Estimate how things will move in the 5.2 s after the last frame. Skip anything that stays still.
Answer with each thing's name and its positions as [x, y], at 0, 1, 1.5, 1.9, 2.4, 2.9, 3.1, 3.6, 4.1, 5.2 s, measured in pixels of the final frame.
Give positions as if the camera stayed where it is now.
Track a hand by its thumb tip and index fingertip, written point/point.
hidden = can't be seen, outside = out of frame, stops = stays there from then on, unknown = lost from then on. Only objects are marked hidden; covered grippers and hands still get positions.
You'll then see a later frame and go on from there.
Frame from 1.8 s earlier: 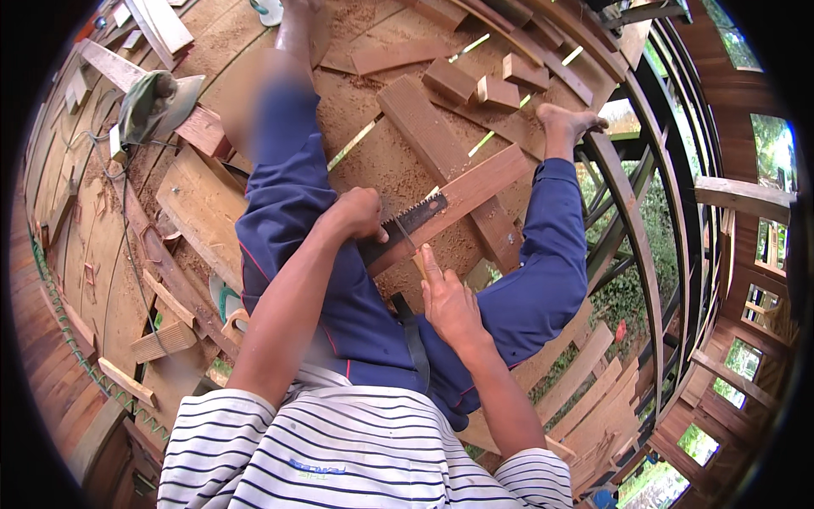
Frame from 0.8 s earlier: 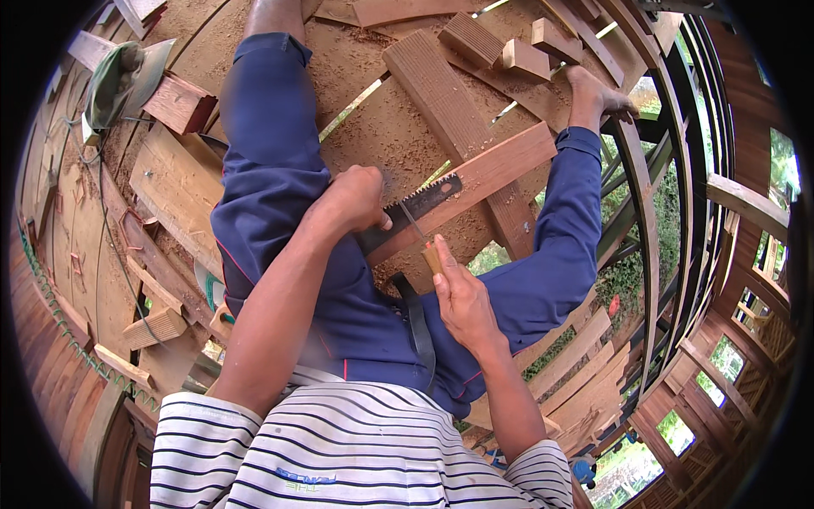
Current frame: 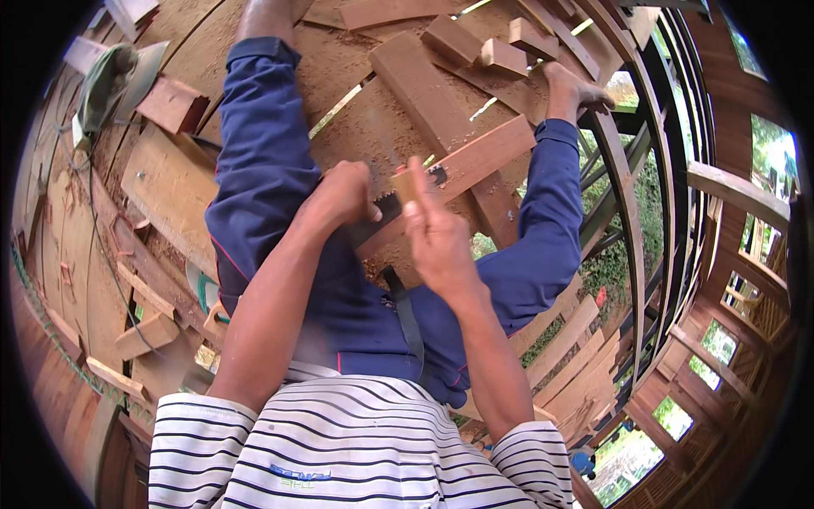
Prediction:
metal file with wooden handle: [398, 172] [421, 244] [420, 243] [382, 166] [415, 231] [417, 234] [418, 235] [418, 234] [395, 207] [403, 219]
right hand: [408, 206]/[415, 162] [430, 280]/[439, 238] [436, 280]/[432, 236] [397, 207]/[402, 157] [430, 262]/[430, 225] [432, 264]/[430, 224] [431, 264]/[431, 224] [433, 264]/[433, 223] [406, 237]/[406, 195] [414, 255]/[416, 212]

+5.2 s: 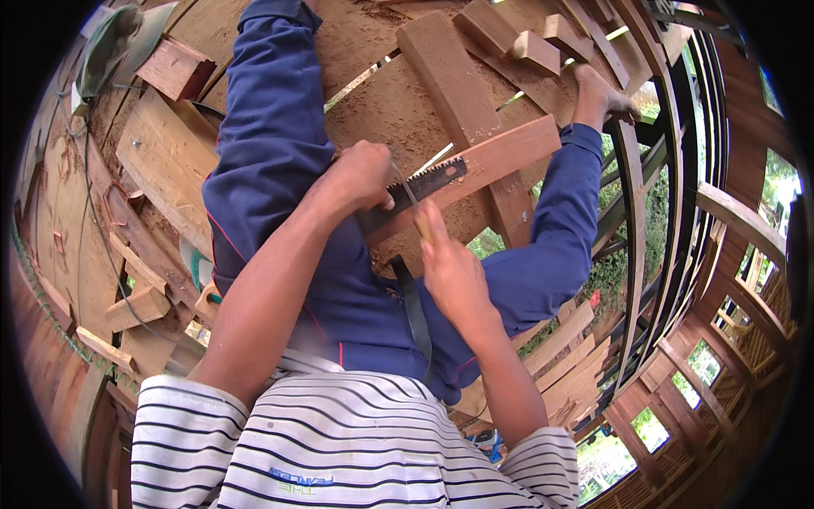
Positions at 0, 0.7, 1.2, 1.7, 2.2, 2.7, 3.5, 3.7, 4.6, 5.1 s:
metal file with wooden handle: [417, 206] [417, 222] [415, 225] [424, 204] [411, 230] [410, 227] [463, 198] [487, 202] [506, 337] [486, 296]
left hand: [386, 209]/[370, 187] [382, 201]/[368, 180] [387, 208]/[373, 180] [382, 164]/[380, 157] [370, 211]/[364, 182] [372, 215]/[361, 184] [382, 177]/[363, 157] [392, 159]/[370, 143] [415, 144]/[390, 133] [412, 151]/[385, 142]
right hand: [424, 246]/[431, 200] [420, 265]/[428, 222] [418, 269]/[425, 224] [425, 242]/[441, 196] [413, 265]/[426, 221] [409, 264]/[422, 220] [457, 235]/[480, 196] [473, 235]/[500, 200] [491, 389]/[523, 315] [471, 346]/[502, 295]

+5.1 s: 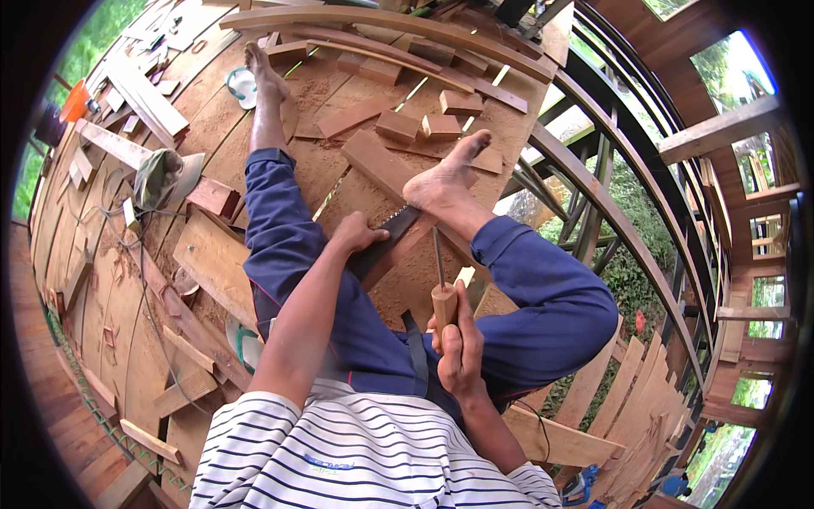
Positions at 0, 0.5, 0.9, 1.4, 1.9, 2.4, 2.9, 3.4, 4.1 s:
metal file with wooden handle: [443, 284] [428, 250] [429, 249] [423, 252] [419, 261] [397, 200] [419, 252] [410, 251] [429, 250]
left hand: [386, 236]/[368, 237] [374, 215]/[364, 219] [354, 180]/[355, 186] [361, 193]/[360, 197] [395, 238]/[382, 237] [370, 174]/[370, 182] [385, 212]/[374, 216] [394, 234]/[377, 237] [390, 249]/[374, 242]
right hand: [448, 326]/[459, 282] [445, 275]/[440, 244] [444, 274]/[443, 239] [439, 275]/[434, 245] [428, 284]/[427, 249] [408, 222]/[406, 193] [434, 280]/[425, 249] [420, 269]/[415, 241] [441, 275]/[440, 244]

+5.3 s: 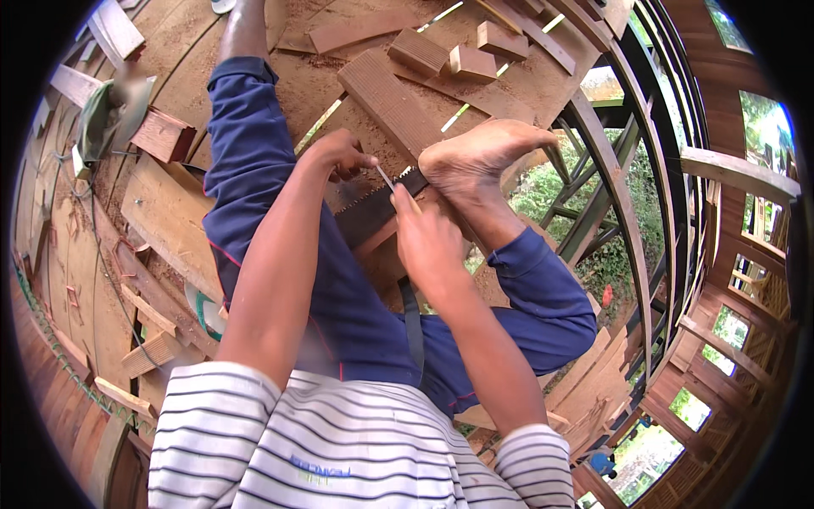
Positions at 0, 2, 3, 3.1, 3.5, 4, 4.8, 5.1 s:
metal file with wooden handle: [394, 190] [423, 214] [420, 193] [421, 211] [421, 211] [387, 175] [422, 213] [422, 213]
left hand: [377, 164]/[359, 168] [389, 157]/[370, 158] [348, 110]/[343, 121] [364, 121]/[354, 129] [392, 165]/[373, 160] [374, 145]/[352, 150] [396, 169]/[373, 162] [394, 179]/[369, 171]
right hand: [403, 216]/[403, 185] [437, 240]/[443, 214] [433, 218]/[451, 219] [433, 232]/[451, 232] [430, 236]/[450, 236] [398, 198]/[422, 198] [429, 238]/[451, 236] [424, 236]/[448, 234]

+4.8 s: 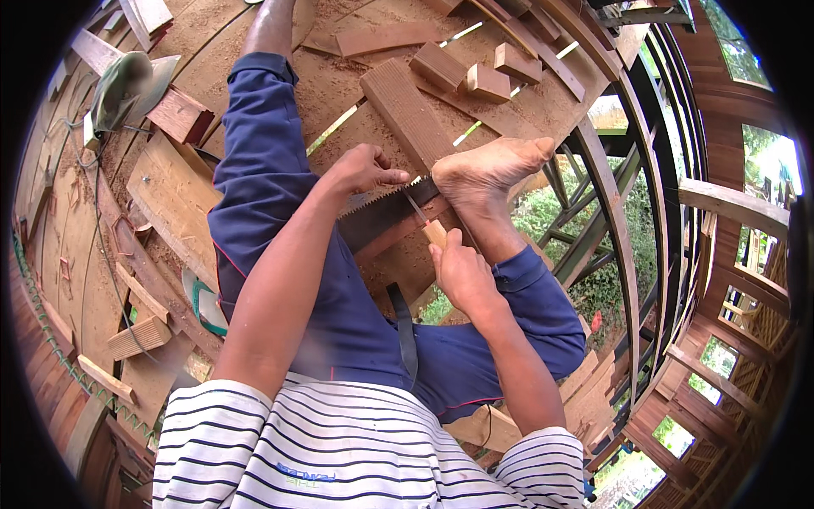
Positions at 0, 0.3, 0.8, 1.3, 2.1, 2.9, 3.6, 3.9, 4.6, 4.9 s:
metal file with wooden handle: [427, 223] [427, 223] [429, 176] [414, 229] [407, 175] [413, 231] [425, 223] [422, 224] [417, 175] [422, 224]
left hand: [406, 177]/[383, 169] [402, 187]/[378, 178] [340, 83]/[342, 94] [383, 135]/[368, 136] [393, 130]/[379, 126] [395, 194]/[373, 178] [392, 132]/[378, 133] [398, 159]/[380, 153] [370, 99]/[370, 109] [380, 119]/[372, 125]
right hand: [433, 247]/[454, 248] [428, 245]/[451, 246] [433, 212]/[449, 191] [420, 257]/[431, 234] [413, 206]/[429, 182] [417, 267]/[419, 228] [436, 257]/[439, 219] [432, 259]/[435, 221] [430, 207]/[434, 172] [438, 252]/[439, 221]

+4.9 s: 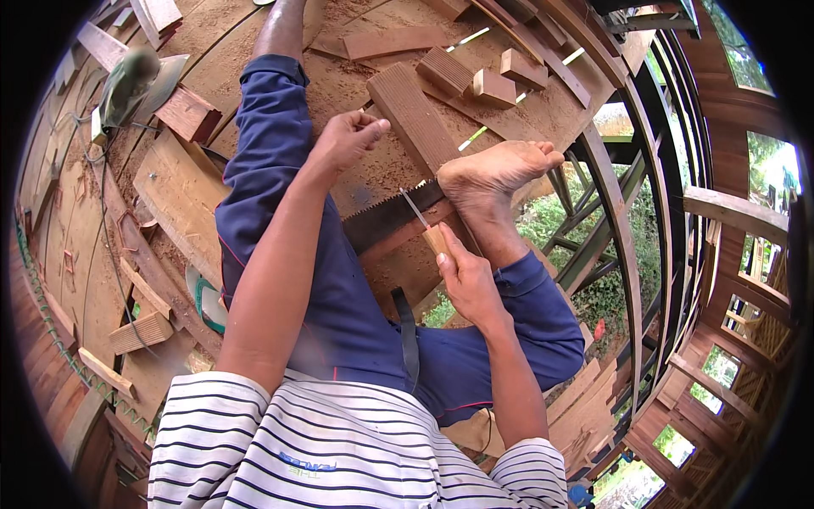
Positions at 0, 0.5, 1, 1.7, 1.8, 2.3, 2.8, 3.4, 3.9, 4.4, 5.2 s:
metal file with wooden handle: [427, 228] [426, 230] [392, 192] [428, 226] [427, 228] [422, 235] [435, 180] [423, 229] [395, 178] [427, 250] [420, 239]
left hand: [388, 123]/[380, 129] [407, 161]/[390, 156] [382, 159]/[364, 156] [403, 155]/[390, 156] [405, 160]/[391, 159] [405, 200]/[385, 189] [357, 105]/[358, 112] [404, 187]/[383, 172] [378, 139]/[366, 140] [348, 116]/[356, 120] [401, 203]/[380, 189]
right hand: [442, 256]/[444, 226] [437, 260]/[441, 225] [406, 215]/[409, 188] [440, 255]/[444, 220] [440, 259]/[444, 223] [430, 270]/[438, 230] [447, 215]/[449, 177] [432, 260]/[436, 222] [408, 212]/[415, 177] [438, 284]/[444, 245] [435, 271]/[440, 232]

